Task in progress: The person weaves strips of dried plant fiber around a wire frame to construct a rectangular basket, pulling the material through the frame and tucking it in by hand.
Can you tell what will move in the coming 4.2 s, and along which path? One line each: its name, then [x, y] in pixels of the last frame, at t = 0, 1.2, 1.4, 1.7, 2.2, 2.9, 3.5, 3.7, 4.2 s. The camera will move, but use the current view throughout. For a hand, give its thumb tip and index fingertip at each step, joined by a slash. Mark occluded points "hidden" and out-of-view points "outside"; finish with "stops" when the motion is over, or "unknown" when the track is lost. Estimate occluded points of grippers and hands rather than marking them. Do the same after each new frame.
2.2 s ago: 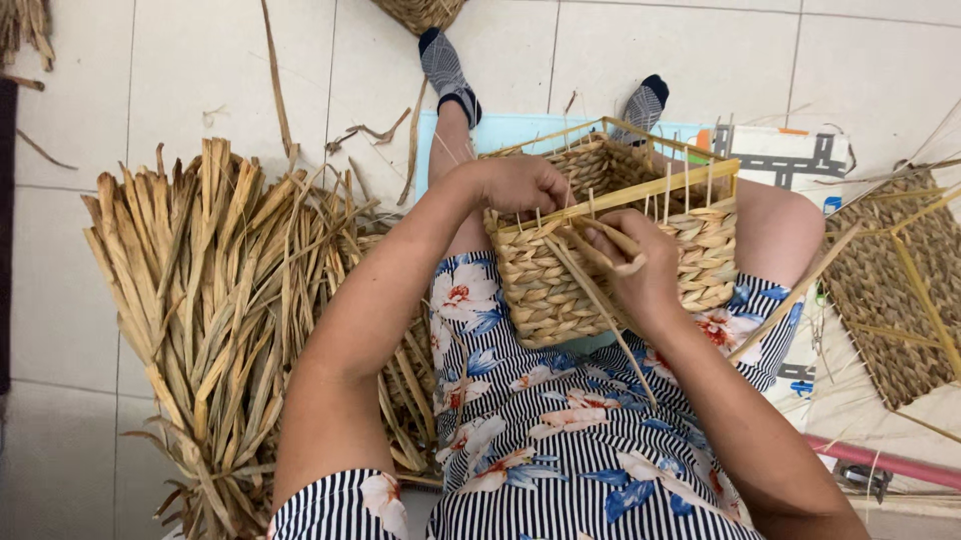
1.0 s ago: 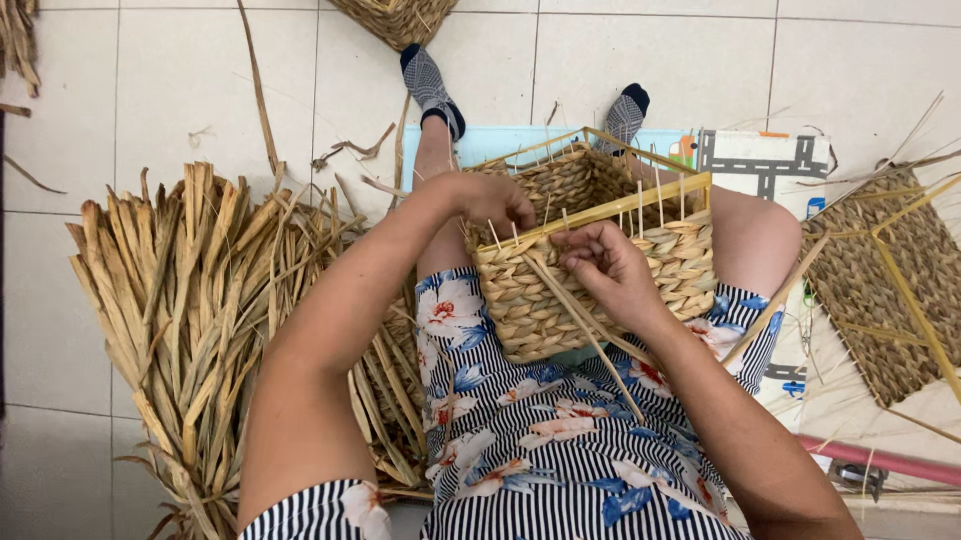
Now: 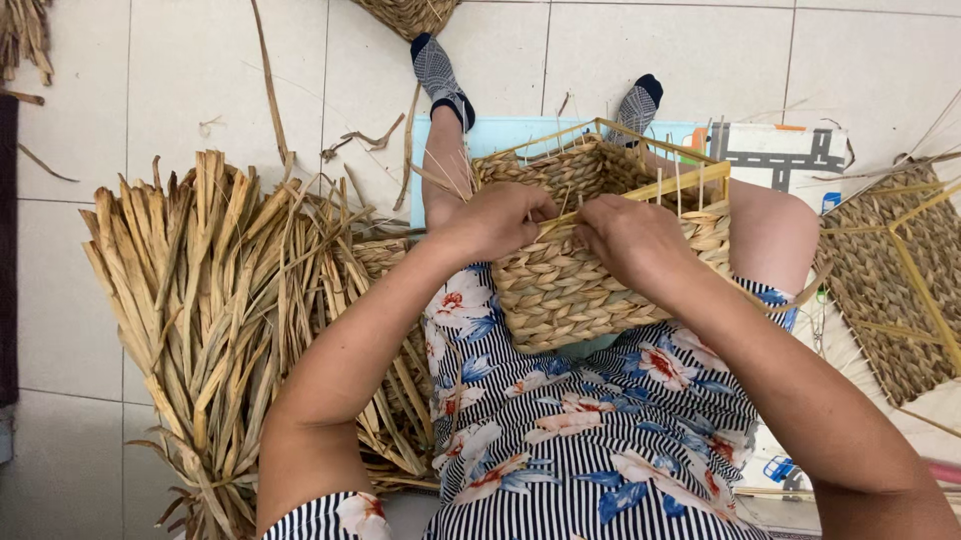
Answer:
woven rectangular basket with wire frame: [604, 240] [628, 226] [621, 213] [613, 209] [614, 222] [610, 215] stops
long dried fiber strip: [758, 300] [764, 211] [742, 197] [726, 192] [721, 243] [677, 196] [629, 194] [511, 199] [557, 262]
short dried fiber strip: [559, 224] [657, 166] [629, 169] [608, 176] [615, 212] [578, 224] [541, 258] [518, 254] [551, 271]
left hand: [535, 228]/[550, 213] [596, 239]/[583, 243] [602, 262]/[597, 265] [588, 261]/[583, 263] [586, 247]/[595, 240] [557, 263]/[555, 253] [514, 243]/[516, 237] [439, 229]/[444, 232] [516, 269]/[523, 242]
right hand: [576, 232]/[589, 232] [614, 222]/[617, 225] [612, 245]/[612, 244] [594, 242]/[600, 247] [594, 262]/[600, 263] [598, 269]/[597, 263] [590, 273]/[591, 262] stops

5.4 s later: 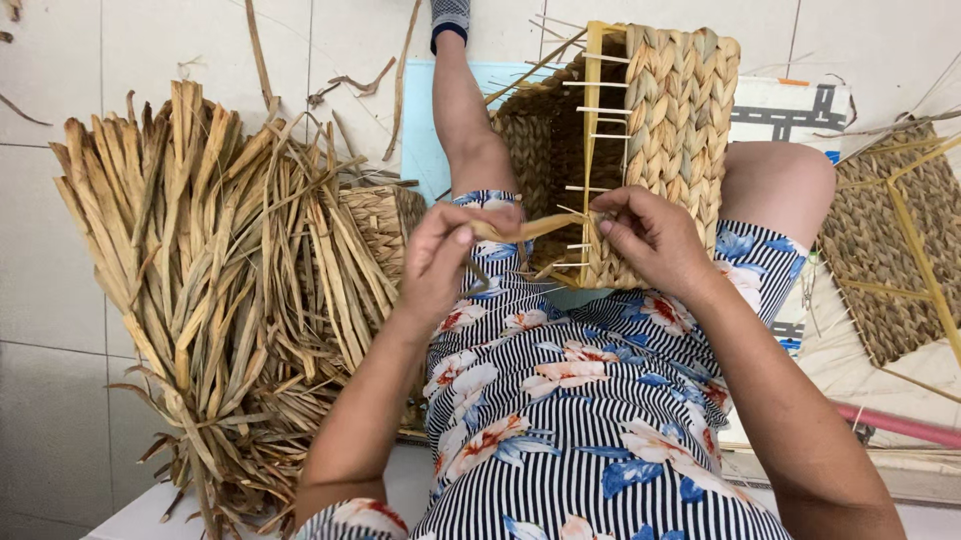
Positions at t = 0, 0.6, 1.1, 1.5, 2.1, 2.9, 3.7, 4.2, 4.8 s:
long dried fiber strip: [518, 231] [570, 217] [573, 221] [576, 218] [602, 215] [631, 253] [744, 234] [723, 229] [701, 226]
short dried fiber strip: [478, 276] [434, 293] [433, 306] [423, 317] [598, 226] [625, 263] [638, 255] [657, 259] [606, 302]
left hand: [476, 226]/[488, 231] [573, 230]/[571, 226] [566, 233]/[568, 221] [567, 235]/[575, 227] [583, 202]/[572, 206] [585, 201]/[573, 215] [588, 199]/[576, 215] [586, 200]/[576, 217] [589, 251]/[583, 244]
right hand: [601, 229]/[599, 208] [589, 233]/[590, 209] [593, 233]/[591, 214] [594, 233]/[591, 213] [611, 210]/[620, 211] [647, 284]/[661, 271] [718, 271]/[728, 239] [613, 235]/[612, 237] [621, 325]/[619, 326]

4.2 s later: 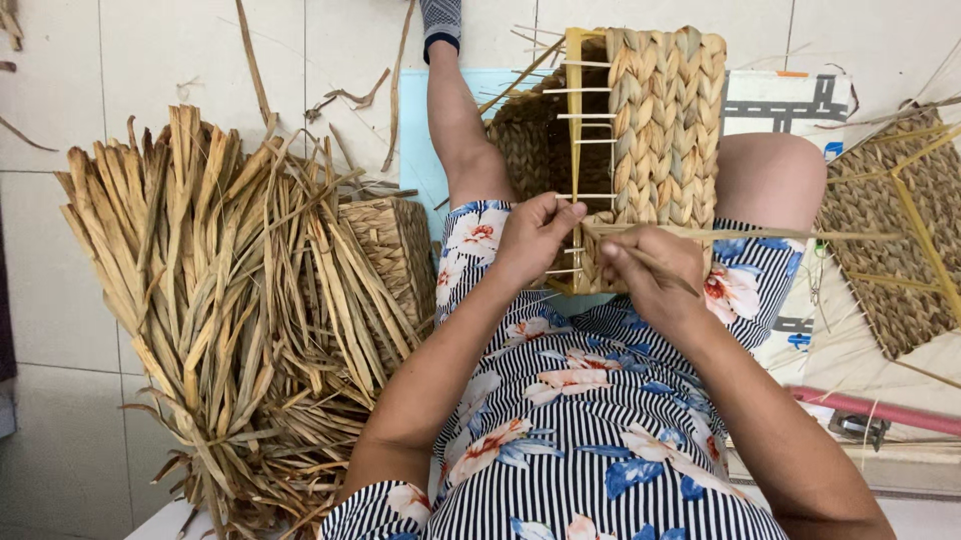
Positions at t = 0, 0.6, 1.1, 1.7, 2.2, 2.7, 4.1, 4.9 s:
long dried fiber strip: [721, 233] [699, 230] [705, 237] [708, 200] [703, 201] [726, 202] [679, 227] [611, 231]
short dried fiber strip: [653, 267] [605, 310] [627, 251] [594, 244] [583, 244] hidden hidden hidden
left hand: [581, 208]/[572, 225] [586, 260]/[581, 252] [589, 261]/[589, 250] [563, 261]/[574, 255] [543, 266]/[541, 258] [556, 279]/[572, 259] [561, 267]/[561, 259] [554, 260]/[560, 253]
right hand: [607, 244]/[607, 247] [621, 333]/[619, 335] [627, 269]/[627, 261] [597, 265]/[598, 258] [593, 268]/[595, 262] [634, 232]/[638, 222] [686, 293]/[693, 285] [611, 259]/[635, 270]

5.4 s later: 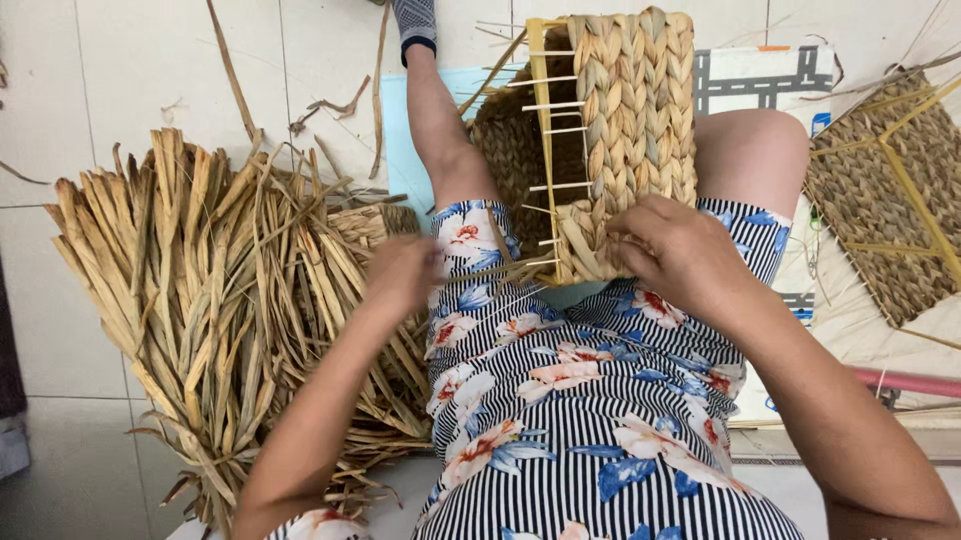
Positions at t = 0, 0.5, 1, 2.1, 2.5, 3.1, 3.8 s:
long dried fiber strip: [480, 274] [570, 219] [571, 215] [566, 225] [423, 267] [442, 230] [429, 215]
left hand: [442, 278]/[436, 265] [530, 231]/[537, 225] [535, 246]/[536, 230] [543, 256]/[560, 238] [548, 261]/[559, 233] [554, 271]/[572, 253] [542, 268]/[561, 242]
right hand: [608, 253]/[606, 228] [589, 245]/[582, 209] [594, 230]/[582, 196] [594, 246]/[593, 238] [595, 256]/[594, 246] [589, 275]/[595, 259] [631, 263]/[645, 234]

